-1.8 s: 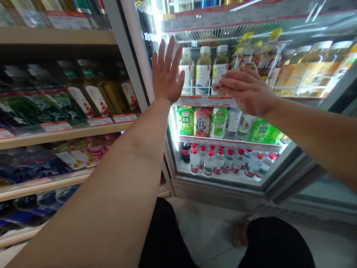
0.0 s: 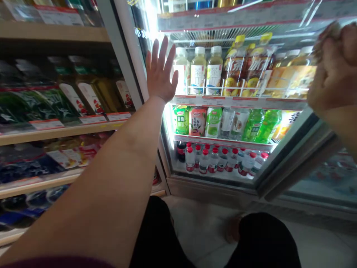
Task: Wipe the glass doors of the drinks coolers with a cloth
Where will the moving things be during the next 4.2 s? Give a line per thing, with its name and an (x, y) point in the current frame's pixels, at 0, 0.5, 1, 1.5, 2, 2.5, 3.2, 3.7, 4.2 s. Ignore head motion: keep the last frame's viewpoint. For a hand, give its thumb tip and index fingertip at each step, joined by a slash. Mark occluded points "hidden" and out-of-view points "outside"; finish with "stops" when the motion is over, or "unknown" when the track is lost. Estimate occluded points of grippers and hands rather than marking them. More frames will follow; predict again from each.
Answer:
crumpled beige cloth: hidden (297, 43) (226, 73) (199, 72) (186, 65) (183, 64) (183, 61) (187, 39) outside
left hand: (182, 74)/(176, 46) (180, 74)/(177, 45) (182, 74)/(179, 45) (179, 74)/(180, 44) (179, 74)/(178, 40) (178, 75)/(184, 58) (184, 72)/(180, 58) (193, 59)/(186, 20) (181, 7)/outside

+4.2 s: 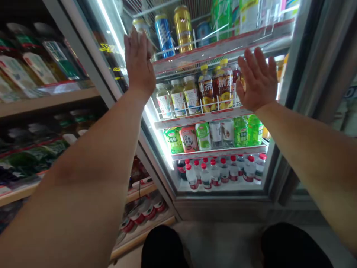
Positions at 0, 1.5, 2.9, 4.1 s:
crumpled beige cloth: (145, 46) (197, 135) (191, 105) (179, 126)
left hand: (151, 60)/(144, 38) (200, 134)/(206, 123) (194, 118)/(204, 108) (177, 131)/(188, 124)
right hand: (237, 82)/(237, 58) (235, 109)/(240, 87) (236, 109)/(244, 88) (236, 109)/(243, 88)

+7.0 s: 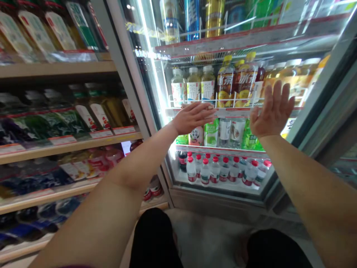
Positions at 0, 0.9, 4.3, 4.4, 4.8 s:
crumpled beige cloth: (205, 112) (182, 134) (220, 95) (220, 116) (210, 115)
left hand: (201, 117)/(213, 115) (180, 133)/(193, 129) (217, 101)/(228, 97) (216, 113)/(226, 111) (206, 116)/(218, 118)

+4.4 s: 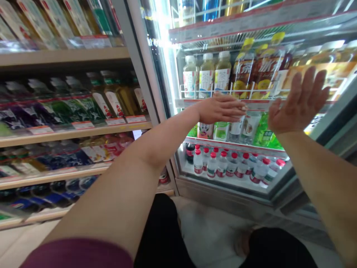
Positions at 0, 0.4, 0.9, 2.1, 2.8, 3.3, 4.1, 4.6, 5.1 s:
crumpled beige cloth: (233, 108) (223, 108) (197, 82) (194, 99) (208, 96) (230, 80) (244, 60) (255, 63) (271, 33)
left hand: (230, 105)/(241, 103) (218, 107)/(230, 110) (198, 97)/(210, 91) (190, 100)/(206, 97) (203, 101)/(218, 98) (222, 85)/(230, 79) (202, 90)/(203, 69) (198, 90)/(199, 68) (198, 89)/(199, 68)
right hand: (274, 104)/(298, 74) (274, 103)/(299, 73) (275, 103)/(299, 73) (274, 108)/(299, 75) (272, 108)/(296, 76) (235, 89)/(227, 65) (249, 78)/(244, 54) (254, 74)/(249, 65) (267, 54)/(253, 41)

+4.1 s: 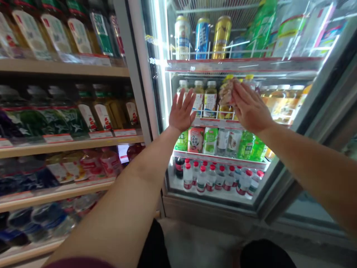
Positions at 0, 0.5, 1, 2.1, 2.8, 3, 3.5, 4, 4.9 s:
crumpled beige cloth: (228, 93) (236, 96) (245, 78) (221, 66) (219, 73) (216, 95) (247, 64) (249, 81) (315, 42)
right hand: (233, 106)/(228, 89) (236, 104)/(232, 97) (244, 91)/(233, 81) (217, 81)/(211, 69) (219, 83)/(209, 75) (221, 94)/(210, 86) (245, 80)/(234, 70) (256, 84)/(244, 75) (297, 65)/(297, 42)

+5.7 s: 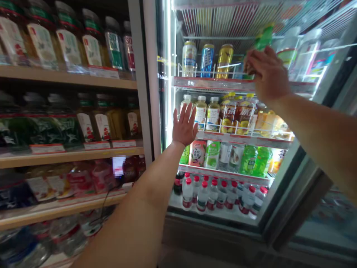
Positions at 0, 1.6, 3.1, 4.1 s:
crumpled beige cloth: (252, 63) (228, 63) (240, 71) hidden
right hand: (249, 81)/(238, 66) (220, 81)/(210, 67) (233, 85)/(223, 75) unknown

